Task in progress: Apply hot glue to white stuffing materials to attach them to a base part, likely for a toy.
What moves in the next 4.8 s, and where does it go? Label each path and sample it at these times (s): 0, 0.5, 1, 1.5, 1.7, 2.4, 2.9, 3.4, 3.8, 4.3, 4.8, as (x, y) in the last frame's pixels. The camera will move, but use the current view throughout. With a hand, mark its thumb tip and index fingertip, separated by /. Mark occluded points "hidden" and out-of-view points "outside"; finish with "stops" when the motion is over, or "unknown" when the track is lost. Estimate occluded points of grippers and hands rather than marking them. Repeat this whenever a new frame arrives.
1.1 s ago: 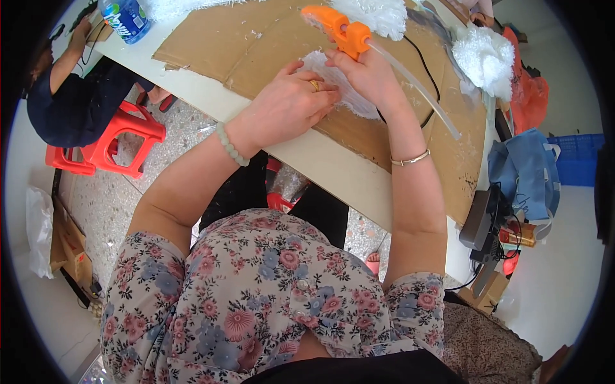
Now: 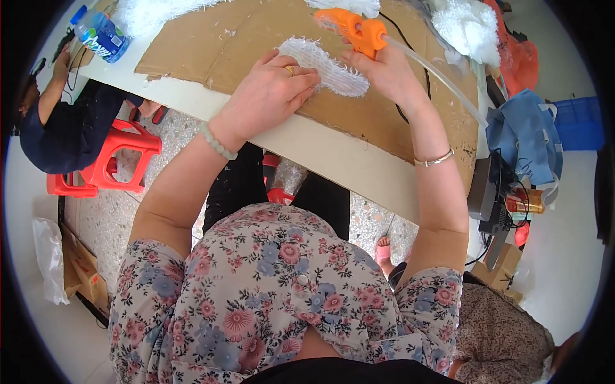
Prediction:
orange hot glue gun: (357, 31) (345, 26) (330, 26) (335, 16) (354, 8) (363, 44) (355, 53) (357, 51) (355, 55) (355, 59) (372, 46)
right hand: (346, 56)/(348, 44) (332, 51)/(337, 39) (324, 46)/(327, 37) (322, 40)/(322, 31) (339, 31)/(337, 21) (351, 68)/(353, 57) (349, 72)/(353, 66) (348, 67)/(358, 69) (348, 69)/(358, 69) (351, 76)/(358, 79) (364, 55)/(355, 56)

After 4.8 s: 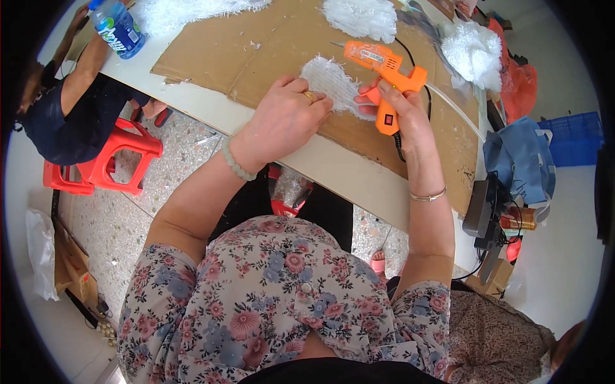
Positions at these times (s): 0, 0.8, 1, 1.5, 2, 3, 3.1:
orange hot glue gun: (388, 73) (379, 75) stops
white furry fabric piece: (335, 86) (326, 83) stops
left hand: (323, 114)/(324, 106) (278, 63)/(286, 57) (286, 61)/(292, 57) (303, 68)/(308, 67) (306, 62)/(308, 58) (309, 81)/(309, 73) (307, 73)/(307, 65)
right hand: (381, 81)/(371, 81) (366, 84)/(359, 80) (362, 84)/(354, 81) (361, 82)/(353, 79) stops

